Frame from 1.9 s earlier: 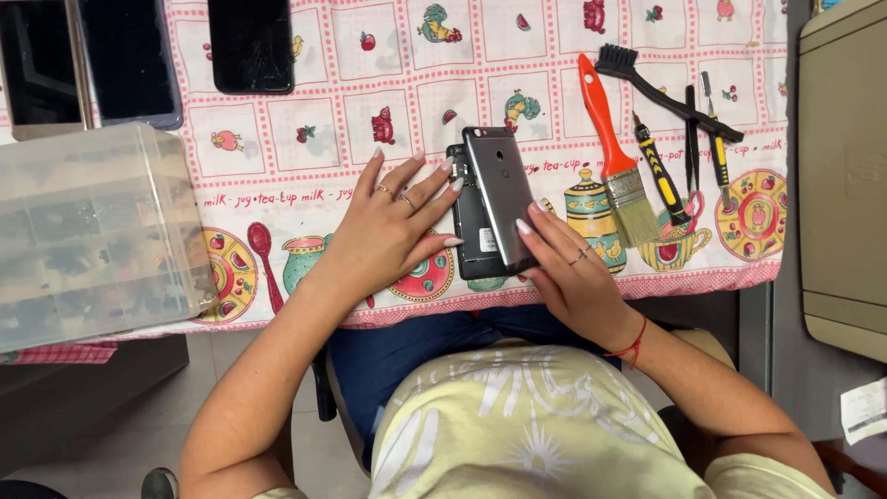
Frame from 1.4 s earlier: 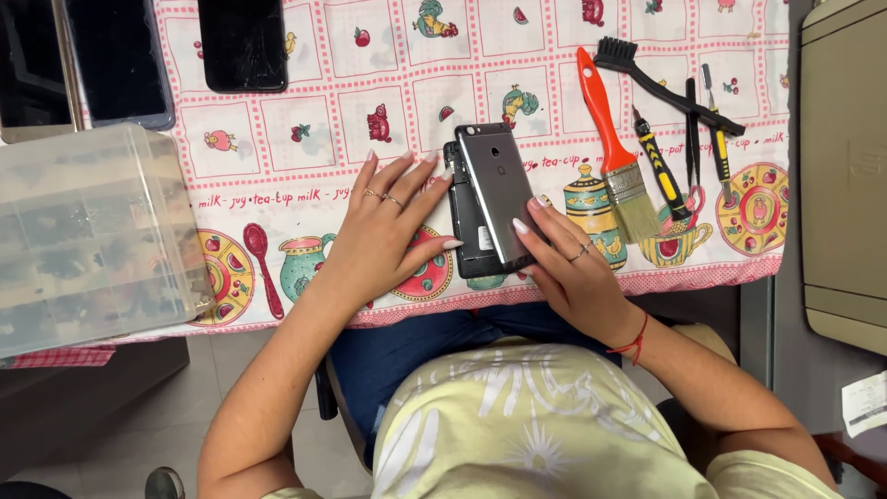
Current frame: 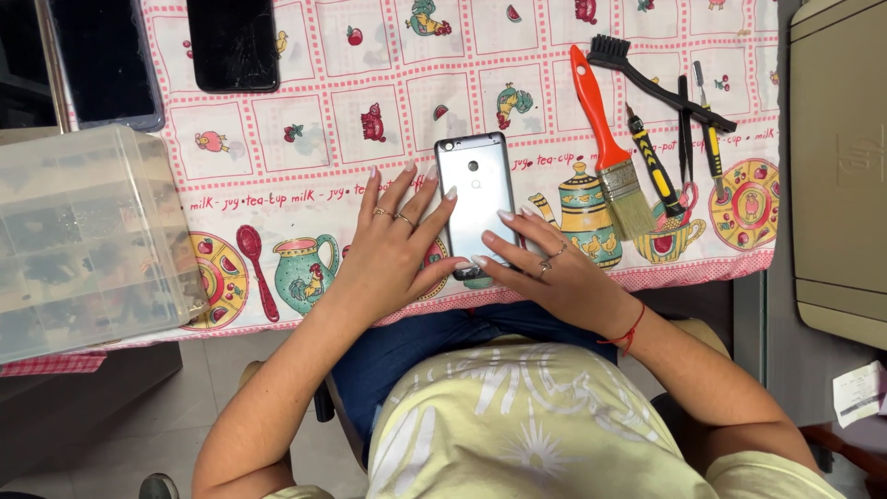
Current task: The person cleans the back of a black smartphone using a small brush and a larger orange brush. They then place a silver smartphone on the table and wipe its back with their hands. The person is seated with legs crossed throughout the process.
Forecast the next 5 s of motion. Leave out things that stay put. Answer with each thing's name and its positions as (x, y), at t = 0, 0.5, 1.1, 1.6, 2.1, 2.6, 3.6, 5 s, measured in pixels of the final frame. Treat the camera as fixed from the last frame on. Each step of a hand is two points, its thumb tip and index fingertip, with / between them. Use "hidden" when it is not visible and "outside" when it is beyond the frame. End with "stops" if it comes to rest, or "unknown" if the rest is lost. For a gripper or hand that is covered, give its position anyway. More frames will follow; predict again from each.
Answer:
black smartphone: (475, 209) (475, 209) (475, 207) (476, 208) (477, 203) (478, 204) (479, 195) (495, 186)
left hand: (469, 261)/(457, 196) (473, 278)/(457, 194) (473, 276)/(462, 209) (488, 302)/(483, 264) (471, 285)/(482, 261) (482, 304)/(482, 260) (477, 257)/(459, 181) (466, 229)/(457, 181)
right hand: (492, 279)/(477, 261) (490, 277)/(478, 241) (502, 269)/(483, 241) (500, 300)/(499, 256) (510, 285)/(496, 259) (500, 304)/(499, 255) (495, 224)/(485, 179) (484, 140)/(494, 133)

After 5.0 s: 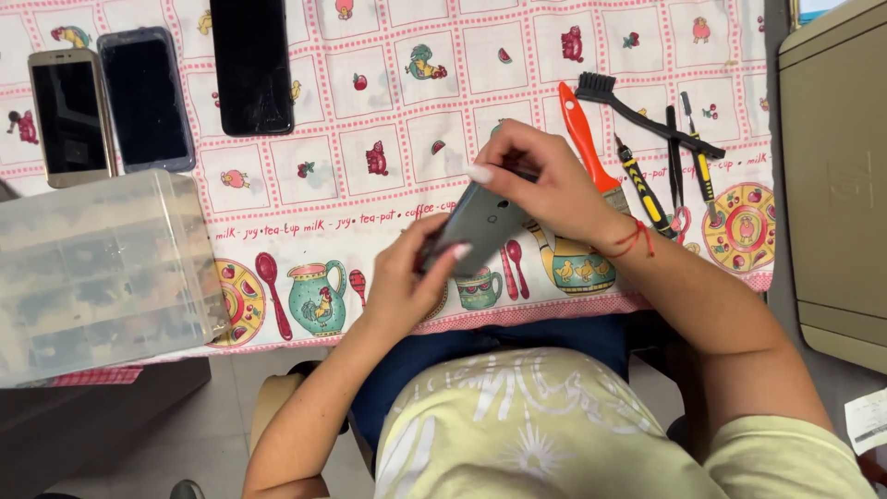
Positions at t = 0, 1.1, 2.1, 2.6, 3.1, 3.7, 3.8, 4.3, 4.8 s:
black smartphone: (478, 222) (461, 246) (455, 247) (474, 244) (476, 283) (459, 262) (461, 265) (472, 254) (476, 250)
silver phone back cover: (481, 225) (461, 239) (451, 234) (477, 233) (474, 256) (458, 253) (461, 255) (472, 242) (476, 238)
left hand: (461, 257)/(451, 213) (453, 253)/(454, 246) (464, 251)/(474, 240) (462, 259)/(470, 240) (478, 302)/(477, 274) (438, 294)/(435, 259) (467, 292)/(453, 252) (438, 267)/(440, 254) (451, 264)/(451, 254)
right hand: (471, 178)/(482, 171) (474, 245)/(468, 237) (493, 249)/(488, 238) (509, 253)/(502, 214) (488, 293)/(487, 269) (475, 275)/(471, 253) (471, 272)/(473, 251) (494, 251)/(491, 239) (476, 253)/(476, 246)

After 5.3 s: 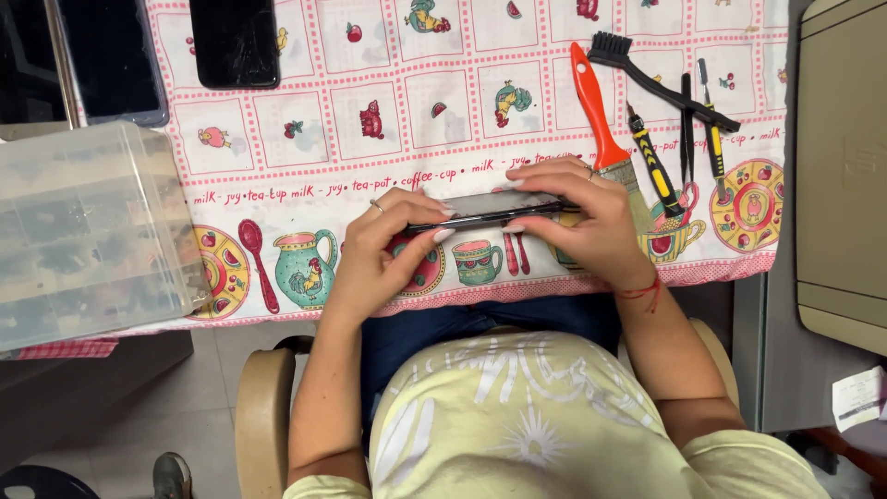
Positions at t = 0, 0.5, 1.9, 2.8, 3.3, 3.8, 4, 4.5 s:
black smartphone: (485, 216) (501, 215) (501, 220) (426, 195) (350, 26) outside stops
blue Samsung smartphone: (114, 58) (114, 58) (114, 58) (114, 58) (114, 58) (114, 58) (111, 37) (123, 40)
left hand: (444, 230)/(446, 220) (484, 219)/(494, 210) (493, 274)/(492, 261) (428, 260)/(426, 224) (378, 105)/(356, 56) (166, 40)/(102, 11) (179, 58)/(80, 16) (191, 52)/outside
right hand: (506, 221)/(511, 193) (513, 221)/(517, 211) (502, 278)/(502, 251) (540, 231)/(540, 221) (547, 224)/(543, 214) (556, 222)/(560, 212) (552, 224)/(557, 216) (549, 222)/(553, 214)

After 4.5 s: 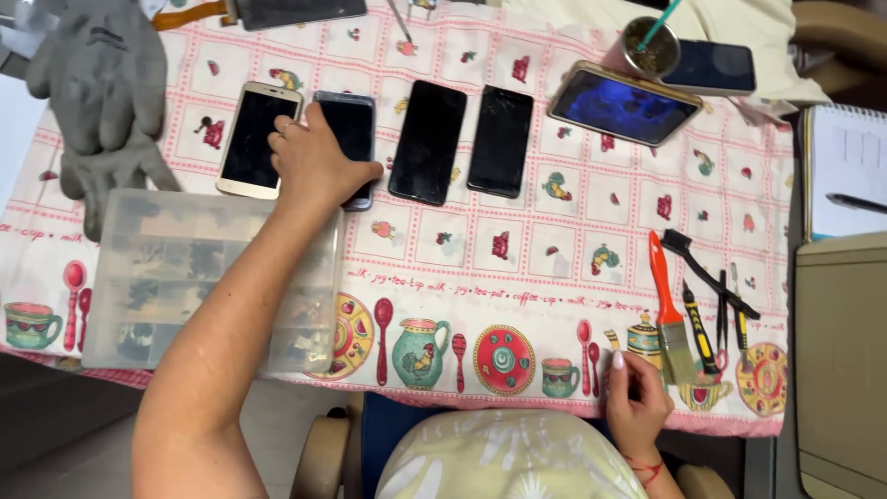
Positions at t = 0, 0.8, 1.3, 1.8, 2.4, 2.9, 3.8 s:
blue Samsung smartphone: (342, 150) (521, 291) (602, 359) (599, 372) (604, 372) (582, 352) (553, 330)
blue phone back cover: hidden (518, 291) (600, 359) (594, 371) (602, 372) (620, 362) (600, 351)
left hand: (382, 169)/(311, 108) (521, 311)/(498, 240) (600, 401)/(592, 284) (583, 401)/(575, 292) (601, 404)/(593, 294) (583, 378)/(577, 276) (551, 333)/(520, 292)
right hand: (621, 363)/(622, 357) (621, 369)/(618, 363) (628, 360)/(626, 350) (619, 337)/(617, 309) (614, 339)/(615, 312) (625, 323)/(626, 300) (573, 428)/(588, 354)

